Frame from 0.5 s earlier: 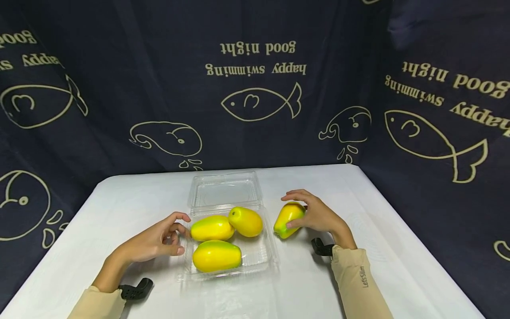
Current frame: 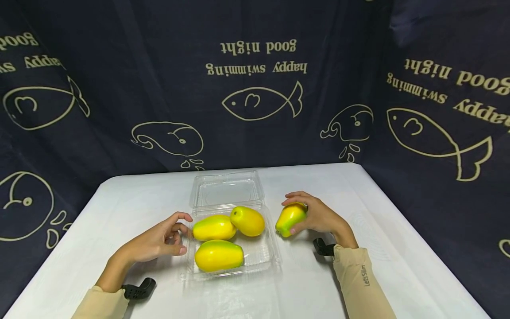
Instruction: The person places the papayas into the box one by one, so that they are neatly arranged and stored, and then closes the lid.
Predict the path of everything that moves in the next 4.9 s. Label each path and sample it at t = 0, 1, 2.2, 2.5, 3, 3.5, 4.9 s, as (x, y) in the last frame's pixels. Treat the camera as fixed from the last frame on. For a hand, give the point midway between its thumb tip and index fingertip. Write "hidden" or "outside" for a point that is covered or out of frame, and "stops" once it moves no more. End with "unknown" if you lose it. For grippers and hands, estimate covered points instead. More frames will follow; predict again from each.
yellow-green papaya: (290, 220) (290, 219) (290, 213) (291, 210) (292, 206) (289, 199) (263, 216)
right hand: (287, 220) (286, 221) (290, 213) (291, 211) (292, 206) (290, 197) (263, 215)

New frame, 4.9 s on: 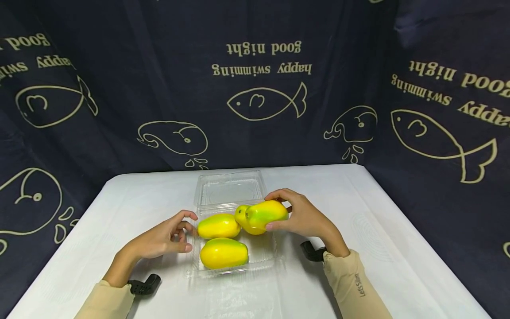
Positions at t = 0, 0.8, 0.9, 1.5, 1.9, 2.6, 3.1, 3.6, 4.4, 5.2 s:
yellow-green papaya: (267, 214) (256, 231) (255, 233) (253, 238) stops
right hand: (266, 214) (253, 233) (252, 235) (251, 242) (251, 242) (251, 242) (251, 242) (252, 225) (260, 213) (262, 198)

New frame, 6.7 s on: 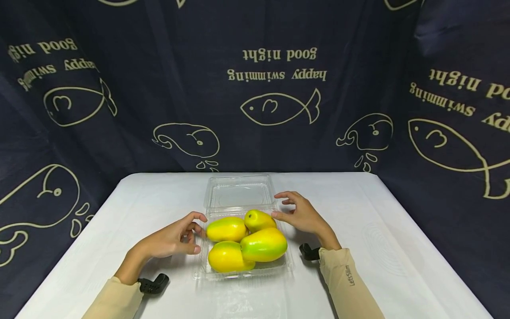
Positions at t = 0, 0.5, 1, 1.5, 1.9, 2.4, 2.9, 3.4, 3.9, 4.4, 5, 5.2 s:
clear plastic box's hinged lid: (240, 193) (240, 193) (240, 194) (240, 193) (240, 191) (240, 183) (239, 181) (238, 178) (239, 179) stops
left hand: (203, 237) (203, 237) (203, 237) (203, 237) (203, 237) (203, 237) (202, 237) (203, 237) (203, 236) (202, 235) (195, 231) (192, 228)
right hand: (273, 206) (273, 207) (273, 207) (273, 208) (273, 208) (273, 207) (272, 206) (273, 201) (278, 190) (280, 189) (285, 184) (286, 184)

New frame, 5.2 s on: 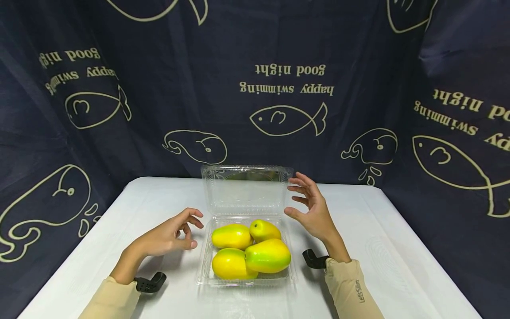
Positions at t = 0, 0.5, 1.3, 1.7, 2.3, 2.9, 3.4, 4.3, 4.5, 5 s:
clear plastic box's hinged lid: (247, 189) (246, 190) (245, 196) (246, 197) (246, 200) (247, 205) (247, 211) (249, 227) (249, 231) (247, 233)
left hand: (199, 232) (199, 224) (200, 218) (201, 217) (201, 219) (201, 222) (201, 228) (201, 240) (200, 242) (198, 246)
right hand: (292, 192) (293, 192) (291, 196) (290, 201) (290, 208) (293, 218) (296, 227) (300, 241) (298, 244) (295, 245)

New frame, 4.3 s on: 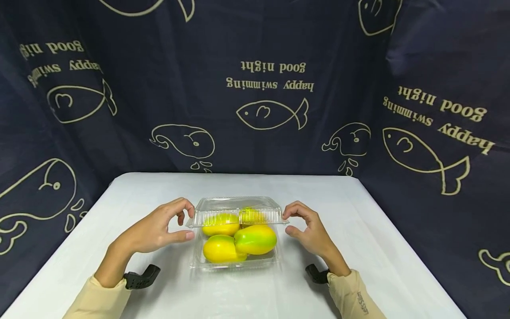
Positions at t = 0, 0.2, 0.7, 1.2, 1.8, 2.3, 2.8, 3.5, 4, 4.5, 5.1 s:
clear plastic box's hinged lid: (237, 213) (238, 217) (236, 219) (235, 222) (235, 224) (235, 224) stops
left hand: (192, 227) (191, 229) (190, 233) (190, 235) (191, 239) (192, 243) (193, 247) stops
right hand: (285, 224) (283, 227) (281, 228) (280, 234) (279, 239) (279, 241) stops

